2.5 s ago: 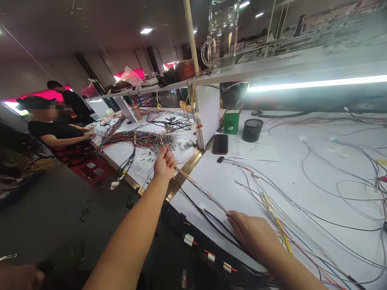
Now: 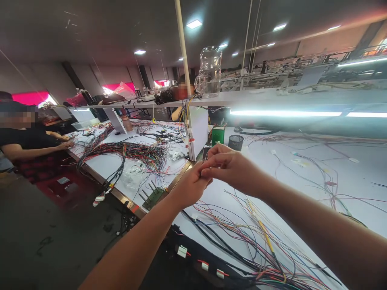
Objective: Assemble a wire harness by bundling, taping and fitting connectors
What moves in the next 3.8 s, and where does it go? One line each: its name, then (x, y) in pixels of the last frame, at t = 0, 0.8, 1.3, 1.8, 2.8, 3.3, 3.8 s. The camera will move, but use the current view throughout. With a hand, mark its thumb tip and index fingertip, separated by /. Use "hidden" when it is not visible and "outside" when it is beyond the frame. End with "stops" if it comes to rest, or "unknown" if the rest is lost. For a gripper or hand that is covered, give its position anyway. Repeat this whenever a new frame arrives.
multicolored wire harness: hidden (251, 246) (253, 246) (252, 245) (254, 249) (252, 249) (261, 250)
right hand: (204, 169)/(201, 168) (218, 148)/(211, 134) (218, 146)/(214, 141) (217, 155)/(207, 136) (219, 145)/(215, 141) (206, 157)/(196, 136) (192, 150)/(191, 129)

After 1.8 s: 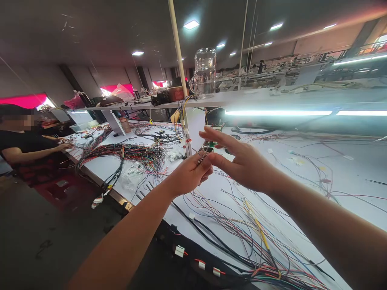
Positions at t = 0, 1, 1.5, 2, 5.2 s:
multicolored wire harness: (242, 242) (243, 246) (242, 246) (251, 246) hidden
left hand: (212, 157)/(209, 168) (218, 157)/(217, 167) (215, 153)/(210, 159) (187, 110)/(191, 115) unknown
right hand: (209, 156)/(200, 137) (211, 146)/(207, 142) (197, 157)/(187, 138) (184, 151)/(184, 130) (218, 168)/(208, 145)

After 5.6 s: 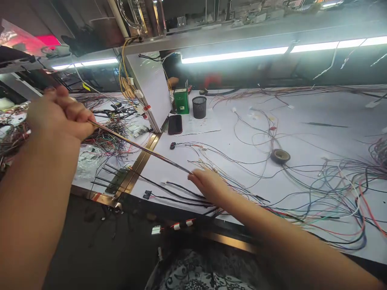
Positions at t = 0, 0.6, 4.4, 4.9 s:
black connector with thin leads: (173, 146) (173, 146) (247, 90) hidden
left hand: (69, 102)/(68, 98) (85, 131)/(93, 130) unknown
right hand: (188, 175)/(192, 181) (200, 186)/(205, 188) (272, 96)/(265, 107) (161, 185)/(155, 184)

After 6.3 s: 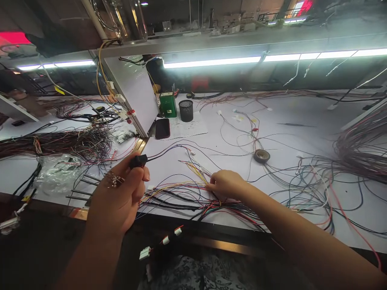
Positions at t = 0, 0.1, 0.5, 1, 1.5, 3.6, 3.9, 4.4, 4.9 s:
multicolored wire harness: (209, 200) (208, 200) (208, 201) (210, 203) (208, 203) (168, 202) (179, 202) (122, 202) (94, 210)
black connector with thin leads: (138, 161) (138, 161) (139, 155) (154, 156) hidden (118, 173) (131, 171) (105, 188) outside
left hand: (144, 165)/(142, 156) (143, 165)/(139, 155) (142, 160)/(142, 156) (159, 162)/(156, 153) (216, 200)/(219, 194) (111, 181)/(119, 180) (107, 182)/(115, 179) (22, 246)/(55, 226) outside/(12, 258)
right hand: (208, 186)/(214, 191) (209, 188)/(212, 192) (211, 194)/(213, 198) (230, 227)/(216, 222) (215, 205)/(203, 195) (155, 166)/(153, 162) (156, 172)/(157, 174) (162, 179)/(164, 179) (190, 163)/(197, 165)

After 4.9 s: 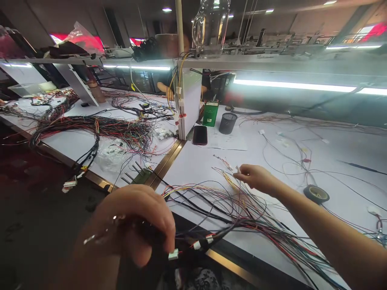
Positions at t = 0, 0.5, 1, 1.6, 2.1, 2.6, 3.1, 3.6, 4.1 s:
multicolored wire harness: (236, 213) (228, 216) hidden (243, 205) (243, 206) (244, 203) (237, 190) (226, 194) (245, 190)
black connector with thin leads: (151, 234) (164, 159) (174, 147) (158, 132) (128, 143) (132, 137) (137, 131) (136, 133) (159, 138)
left hand: (159, 247)/(171, 235) (168, 167)/(185, 153) unknown
right hand: (232, 176)/(239, 181) (212, 166)/(210, 153) unknown

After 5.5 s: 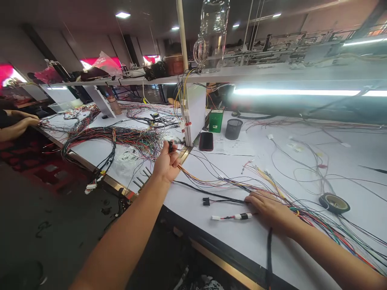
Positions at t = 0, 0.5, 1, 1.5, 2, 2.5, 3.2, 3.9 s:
multicolored wire harness: (263, 201) (256, 190) (228, 177) (212, 169) (215, 163) (219, 163) stops
left hand: (166, 141)/(172, 143) (169, 139)/(175, 141) (168, 141)/(174, 143) (173, 148)/(175, 147) (172, 142)/(179, 144) unknown
right hand: (258, 205)/(245, 204) (246, 180)/(243, 188) (180, 149)/(178, 141) (178, 156)/(177, 154) (183, 149)/(182, 155) (188, 147)/(187, 153) (188, 147)/(186, 151) (188, 147)/(189, 152)

